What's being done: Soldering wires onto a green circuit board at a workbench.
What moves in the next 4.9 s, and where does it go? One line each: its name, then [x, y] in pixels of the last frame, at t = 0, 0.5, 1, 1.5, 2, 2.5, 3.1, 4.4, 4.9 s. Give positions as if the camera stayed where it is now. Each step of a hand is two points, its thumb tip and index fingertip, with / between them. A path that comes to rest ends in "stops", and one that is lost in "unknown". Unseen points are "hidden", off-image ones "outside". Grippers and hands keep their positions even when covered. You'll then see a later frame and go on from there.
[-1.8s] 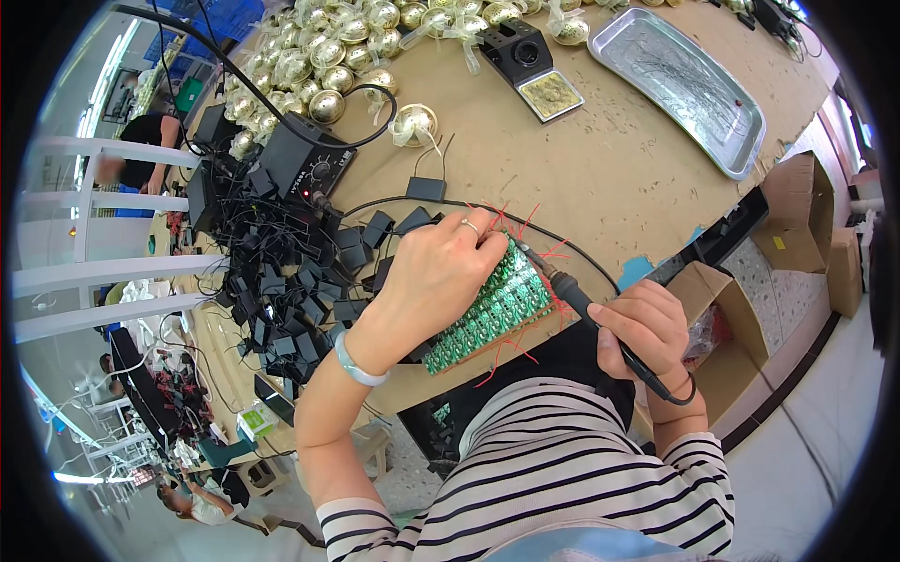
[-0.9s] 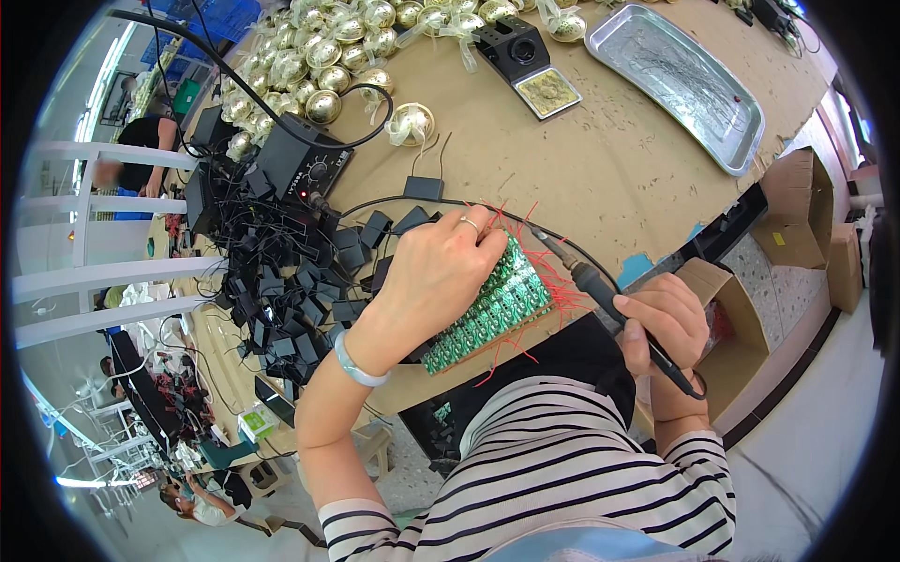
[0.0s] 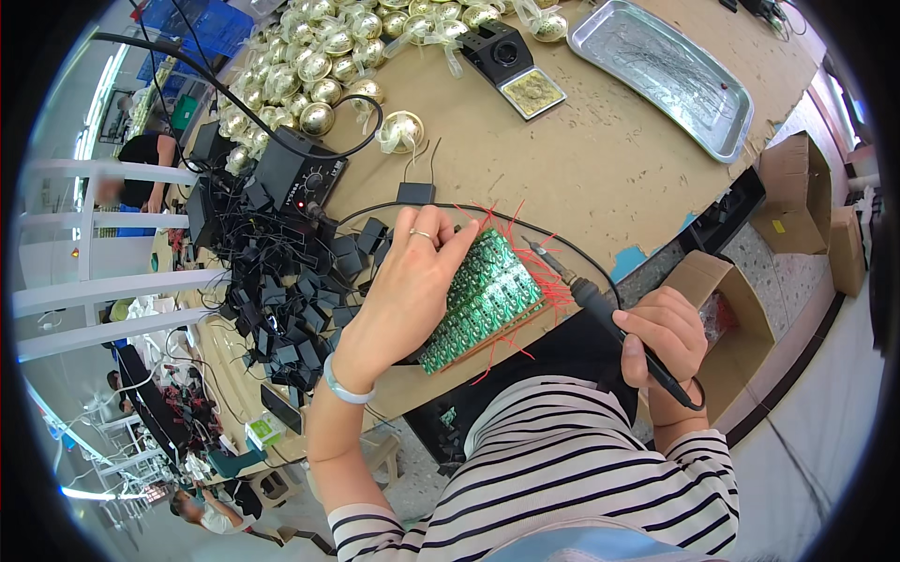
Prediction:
soldering iron: [610, 316] [602, 328] [600, 328] [592, 340] [592, 335] [595, 341] [622, 331] [620, 344] [604, 374]
small black battery box with wires: hidden hidden hidden hidden hidden hidden hidden [404, 337] [401, 359]
left hand: [444, 257]/[475, 224] [483, 260]/[493, 249] [485, 259]/[492, 249] [487, 261]/[494, 251] [491, 265]/[496, 251] [491, 270]/[494, 255] [490, 265]/[492, 254] [402, 328]/[382, 311] [398, 294]/[360, 251]
right hand: [627, 326]/[619, 311] [617, 333]/[608, 321] [614, 331]/[604, 319] [607, 344]/[595, 335] [607, 339]/[595, 326] [610, 358]/[603, 340] [640, 345]/[631, 332] [647, 369]/[641, 342] [629, 405]/[624, 376]

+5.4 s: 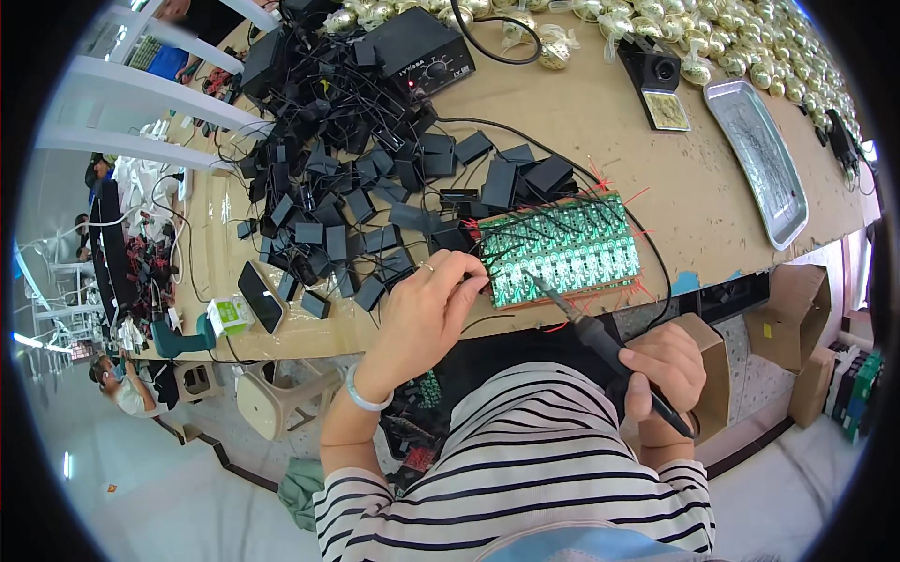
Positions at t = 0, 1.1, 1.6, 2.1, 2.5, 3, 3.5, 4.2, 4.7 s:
soldering iron: [613, 357] [590, 357] [604, 359] [610, 365] [608, 368] [599, 375] [589, 374] [595, 387] [606, 379]
left hand: [477, 280]/[478, 272] [492, 288]/[488, 284] [488, 283]/[482, 281] [475, 311]/[482, 290] [484, 307]/[485, 297] [469, 310]/[471, 295] [492, 306]/[495, 299] stops
right hand: [630, 365]/[626, 350] [605, 365]/[596, 351] [621, 373]/[615, 356] [627, 379]/[622, 363] [626, 384]/[622, 366] [614, 388]/[611, 375] [604, 386]/[596, 372] [599, 413]/[602, 390] [607, 411]/[616, 384]

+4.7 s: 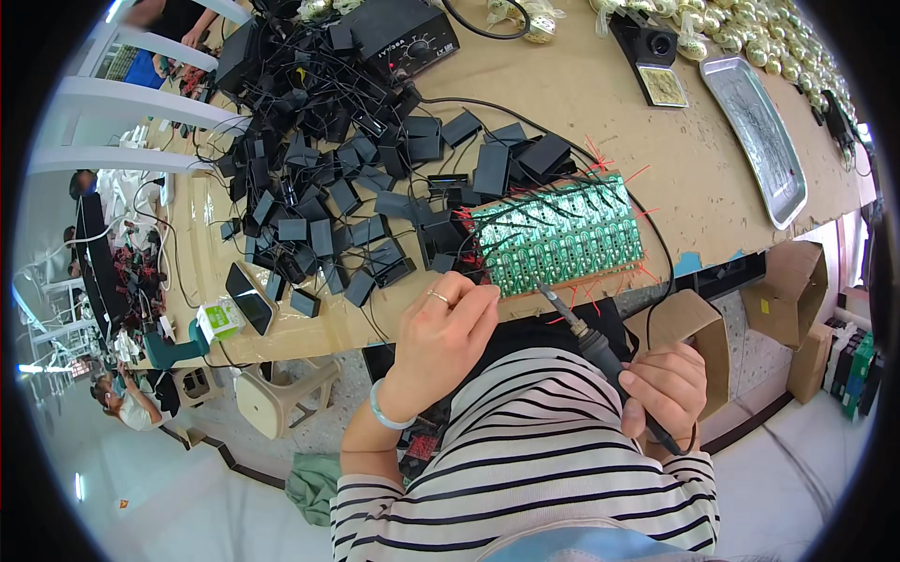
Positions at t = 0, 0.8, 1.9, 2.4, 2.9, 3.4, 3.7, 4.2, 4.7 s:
soldering iron: [613, 370] [609, 367] [588, 367] [610, 367] [612, 367] [611, 368] [614, 368] [612, 363] [598, 350]
left hand: [488, 301]/[492, 294] [487, 298]/[490, 289] [491, 300]/[494, 287] [489, 300]/[493, 290] [485, 299]/[490, 291] [486, 295]/[491, 290] [485, 298]/[488, 287] [385, 247]/[377, 235] [485, 276]/[496, 261]
right hand: [615, 403]/[624, 375] [619, 395]/[621, 370] [604, 382]/[595, 369] [622, 389]/[621, 371] [618, 396]/[624, 372] [625, 389]/[623, 373] [624, 391]/[625, 370] [623, 385]/[628, 360] [617, 360]/[610, 349]

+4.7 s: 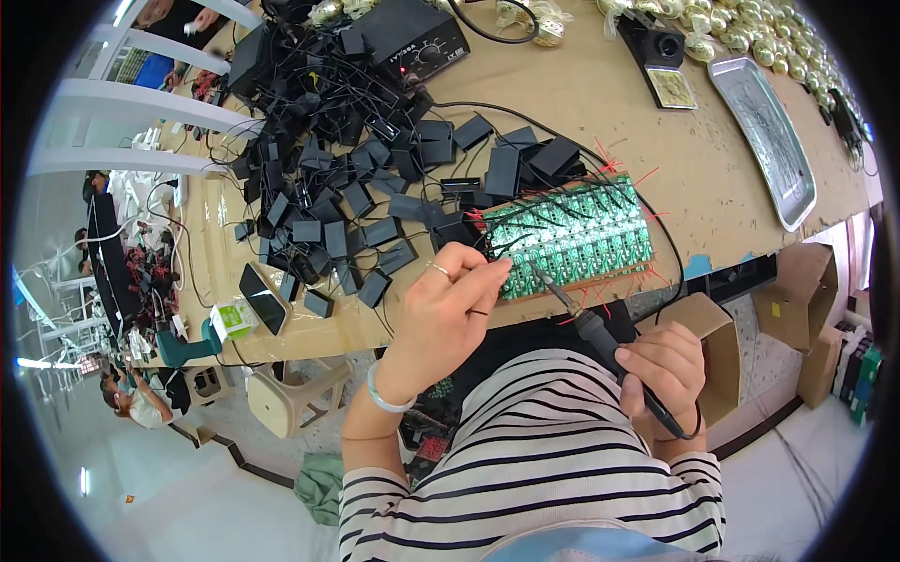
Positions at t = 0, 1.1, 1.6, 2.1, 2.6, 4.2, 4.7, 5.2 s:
soldering iron: [609, 351] [592, 355] [630, 360] [632, 360] [615, 375] [635, 372] [645, 365] [633, 366]
small black battery box with wires: [374, 288] [374, 288] [374, 288] [374, 288] [374, 288] [374, 288] [374, 288] [410, 329]
left hand: [498, 278]/[509, 263] [509, 273]/[507, 268] [506, 270]/[505, 265] [485, 287]/[487, 277] [501, 298]/[521, 281] [511, 298]/[518, 289] [390, 328]/[405, 306] [396, 302]/[405, 297]
right hand: [627, 362]/[620, 350] [601, 383]/[600, 366] [631, 397]/[641, 367] [645, 388]/[643, 368] [628, 395]/[625, 377] [640, 417]/[650, 384] [651, 402]/[660, 372] [645, 392]/[648, 370]

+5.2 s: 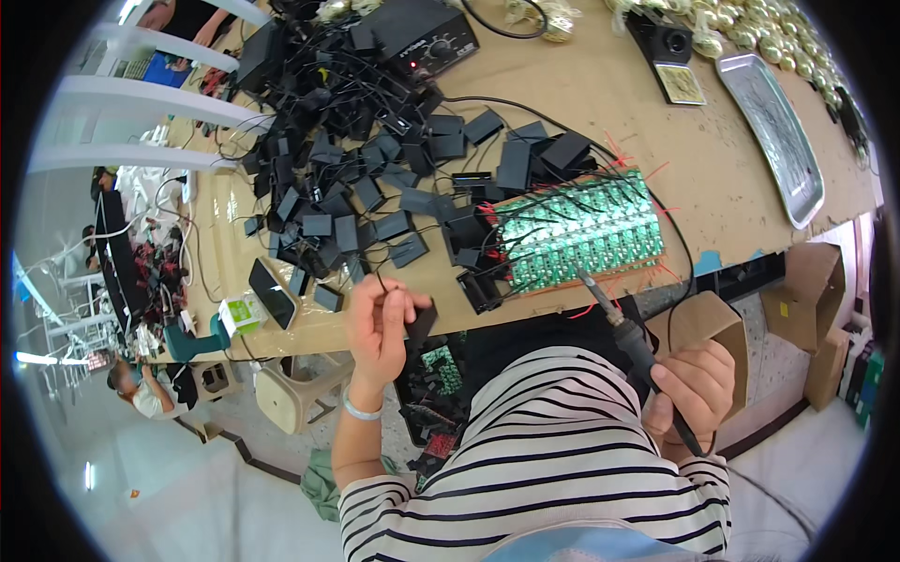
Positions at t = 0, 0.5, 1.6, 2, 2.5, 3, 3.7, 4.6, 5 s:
soldering iron: [643, 361] [636, 343] [635, 341] [652, 343] [643, 356] [641, 362] [622, 364] [652, 370] [664, 371]
small black battery box with wires: [419, 325] hidden hidden hidden hidden [459, 267] stops
left hand: [405, 297]/[414, 293] [527, 259]/[533, 248] [517, 271]/[536, 254] [521, 264]/[532, 249] [512, 282]/[531, 254] [527, 291]/[535, 279] [533, 290]/[539, 279] [533, 290]/[539, 280] [530, 287]/[535, 270]
right hand: [655, 387]/[658, 365] [652, 351]/[648, 339] [649, 358]/[645, 339] [666, 361]/[664, 343] [660, 373]/[658, 357] [656, 380]/[653, 363] [637, 382]/[634, 371] [657, 416]/[666, 378] [668, 402]/[674, 375]

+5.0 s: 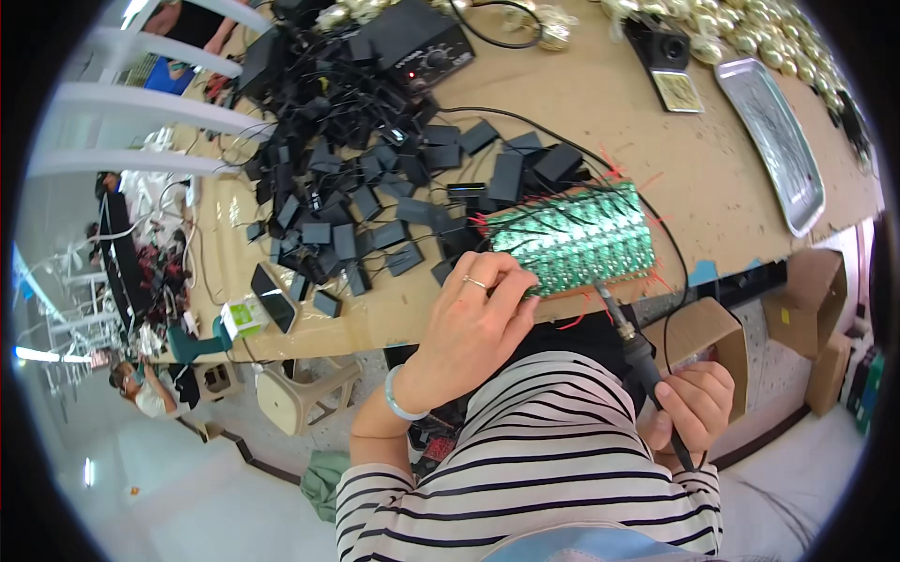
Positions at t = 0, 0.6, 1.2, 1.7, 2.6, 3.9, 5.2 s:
soldering iron: [651, 382] [643, 368] [642, 373] [628, 353] [634, 357] [632, 372] [658, 373]
small black battery box with wires: [404, 259] [411, 268] [407, 279] hidden hidden [466, 270] [466, 270]
left hand: [521, 296]/[524, 281] [372, 283]/[369, 272] [388, 248]/[400, 231] [541, 260]/[540, 256] [539, 254]/[532, 255] [538, 288]/[546, 278] [540, 290]/[544, 286]
right hand: [655, 413]/[661, 386] [654, 401]/[659, 375] [644, 405]/[656, 376] [640, 364]/[638, 351] [639, 381]/[643, 364] [646, 393]/[643, 375] [651, 431]/[671, 385]

